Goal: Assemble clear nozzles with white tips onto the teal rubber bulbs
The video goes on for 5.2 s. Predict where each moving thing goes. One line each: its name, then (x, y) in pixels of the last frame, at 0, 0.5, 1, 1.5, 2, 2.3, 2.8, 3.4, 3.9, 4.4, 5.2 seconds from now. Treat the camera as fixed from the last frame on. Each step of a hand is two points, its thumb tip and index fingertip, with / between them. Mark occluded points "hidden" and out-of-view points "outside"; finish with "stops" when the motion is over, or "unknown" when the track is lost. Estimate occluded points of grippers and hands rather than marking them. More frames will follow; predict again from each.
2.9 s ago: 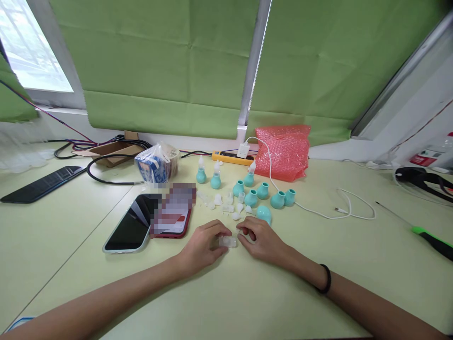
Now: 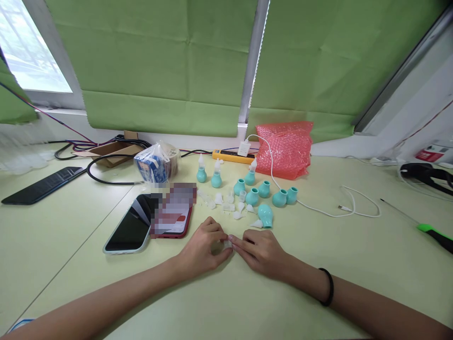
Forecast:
teal rubber bulb: (265, 216) (265, 216) (265, 216) (265, 216) (265, 216) (265, 216) (265, 216) (265, 216) (265, 216) (267, 218) (258, 247)
clear plastic nozzle: (229, 244) (228, 244) (229, 245) (228, 244) (230, 245) (232, 245) (230, 245) (231, 245) (230, 236) (232, 233) (238, 242)
left hand: (231, 247)/(227, 250) (231, 247)/(230, 249) (230, 249)/(230, 248) (230, 248)/(230, 247) (231, 249)/(231, 247) (231, 250)/(233, 247) (231, 250)/(231, 247) (231, 249)/(228, 251) (224, 241)/(226, 237) (230, 239)/(234, 230) (238, 247)/(242, 247)
right hand: (237, 246)/(229, 239) (237, 245)/(229, 237) (239, 248)/(232, 242) (238, 249)/(232, 245) (240, 248)/(232, 242) (242, 247)/(234, 244) (242, 250)/(232, 247) (240, 251)/(227, 244) (274, 213)/(258, 214) (269, 224)/(258, 213) (256, 248)/(247, 237)

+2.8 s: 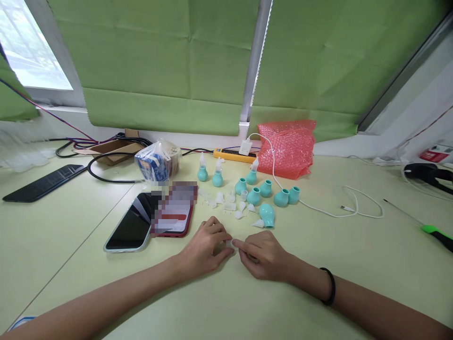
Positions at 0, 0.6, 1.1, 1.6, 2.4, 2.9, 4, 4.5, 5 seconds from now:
teal rubber bulb: (267, 215) (267, 215) (267, 216) (269, 217) (259, 247) (258, 254) (270, 247) (275, 245) (272, 240)
clear plastic nozzle: (231, 245) (232, 245) (232, 236) (233, 233) (240, 242) (241, 251) (252, 239) (259, 232) (256, 225)
white cone tip: (239, 214) (239, 214) (239, 214) (239, 214) (239, 214) (239, 214) (238, 222) (253, 217) (249, 215)
left hand: (232, 250)/(232, 247) (232, 249)/(230, 251) (225, 241)/(227, 237) (231, 238)/(235, 230) (240, 247)/(244, 247) (237, 259)/(248, 250) (242, 222)/(242, 219) (255, 223)/(261, 219) (255, 216)/(253, 220)
right hand: (243, 249)/(233, 247) (241, 251)/(228, 244) (276, 213)/(259, 214) (271, 224)/(260, 213) (258, 248)/(249, 237) (254, 263)/(253, 263) (253, 253)/(249, 245) (257, 242)/(253, 237) (256, 235)/(255, 241)

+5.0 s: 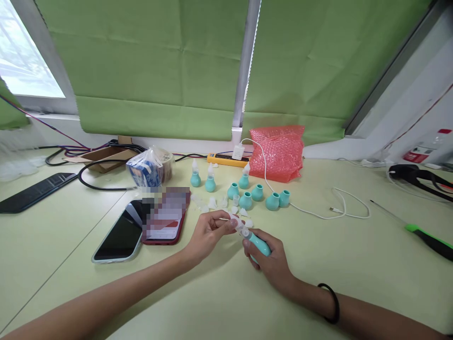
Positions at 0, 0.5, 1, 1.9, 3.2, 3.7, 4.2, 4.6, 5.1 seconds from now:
teal rubber bulb: (260, 245) (260, 246) (259, 245) (244, 231) (221, 182) stops
clear plastic nozzle: (244, 230) (244, 233) (243, 232) (240, 215) (222, 172) stops
white cone tip: (236, 221) (234, 224) (236, 223) (234, 204) (222, 167) stops
clear plastic nozzle: hidden hidden hidden hidden hidden (234, 212) (238, 238) (235, 245) (236, 237)
left hand: (242, 223)/(241, 226) (240, 225)/(245, 232) (240, 226)/(248, 230) (239, 204)/(242, 205) (235, 211)/(235, 209) (220, 214)/(222, 211) (233, 232)/(234, 231) (216, 216)/(215, 217) (232, 238)/(231, 236)
right hand: (245, 241)/(244, 247) (242, 243)/(241, 246) (243, 241)/(243, 246) (249, 235)/(242, 228) (248, 224)/(244, 217) (240, 230)/(234, 218) (238, 244)/(233, 235) (236, 250)/(236, 246) (240, 232)/(232, 231)

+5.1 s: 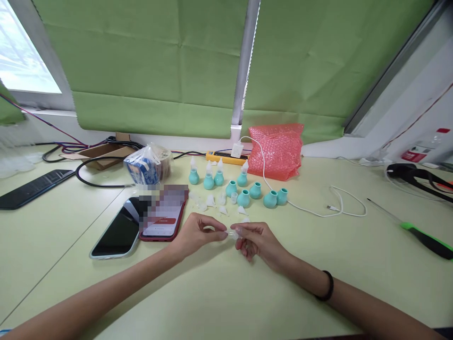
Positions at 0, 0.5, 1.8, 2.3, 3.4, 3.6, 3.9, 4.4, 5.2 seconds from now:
teal rubber bulb: (243, 199) (243, 199) (243, 199) (244, 199) (244, 248) (245, 253) (246, 254) (245, 256) (209, 250)
clear plastic nozzle: (233, 234) (233, 244) (227, 254) (226, 247) (224, 245) (226, 251) (225, 252) (225, 252) (228, 238)
left hand: (229, 235)/(228, 233) (226, 246)/(231, 242) (230, 257)/(232, 257) (230, 256)/(231, 243) (226, 252)/(229, 244) (227, 257)/(230, 250) (227, 260)/(231, 248) (231, 272)/(234, 251) (227, 249)/(225, 256)
right hand: (237, 229)/(229, 229) (232, 248)/(223, 246) (231, 264)/(221, 241) (245, 211)/(240, 198) (243, 254)/(234, 259) (244, 253)/(234, 249) (244, 261)/(237, 242) (238, 273)/(234, 246) (250, 233)/(251, 228)

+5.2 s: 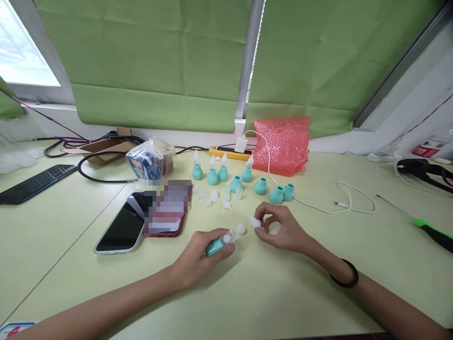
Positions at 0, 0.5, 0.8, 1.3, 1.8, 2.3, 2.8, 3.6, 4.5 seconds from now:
teal rubber bulb: (215, 246) (218, 251) (217, 250) (216, 249) (217, 253) (218, 264) (216, 255) (272, 208) (271, 203)
clear plastic nozzle: (234, 234) (233, 242) (233, 242) (232, 244) (232, 247) (232, 257) (230, 250) (273, 195) (276, 194)
white cone tip: (256, 222) (243, 235) (243, 236) (243, 241) (241, 243) (240, 252) (239, 245) (273, 187) (279, 188)
left hand: (235, 245)/(232, 252) (237, 250)/(238, 255) (237, 249)/(235, 259) (237, 251)/(230, 265) (237, 253)/(229, 267) (234, 263)/(235, 262) (230, 257)/(236, 242) (212, 229)/(224, 222) (212, 223)/(227, 209)
right hand: (257, 229)/(258, 224) (245, 247)/(247, 232) (243, 249)/(241, 231) (247, 245)/(247, 240) (246, 251)/(251, 249) (246, 268)/(252, 258) (240, 257)/(238, 243) (272, 192)/(275, 184) (244, 222)/(235, 218)

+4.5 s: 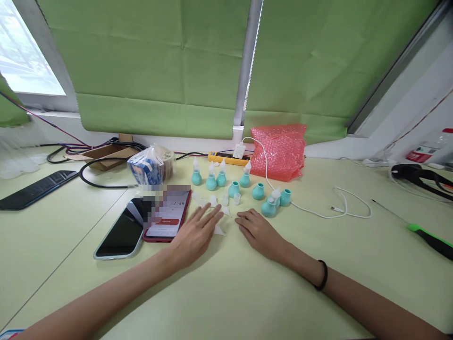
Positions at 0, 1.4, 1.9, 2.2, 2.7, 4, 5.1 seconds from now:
clear plastic nozzle: (218, 230) (227, 239) (237, 254) (236, 256) (236, 255) (235, 252) (233, 250)
left hand: (211, 228)/(225, 214) (221, 243)/(227, 237) (227, 256)/(234, 256) (226, 256)/(232, 259) (226, 255)/(232, 258) (225, 254)/(233, 254) (225, 257)/(235, 250)
right hand: (242, 227)/(234, 223) (241, 241)/(239, 242) (238, 247)/(236, 240) (238, 251)/(235, 247) (238, 252)/(234, 251) (239, 256)/(230, 252) (233, 257)/(231, 250)

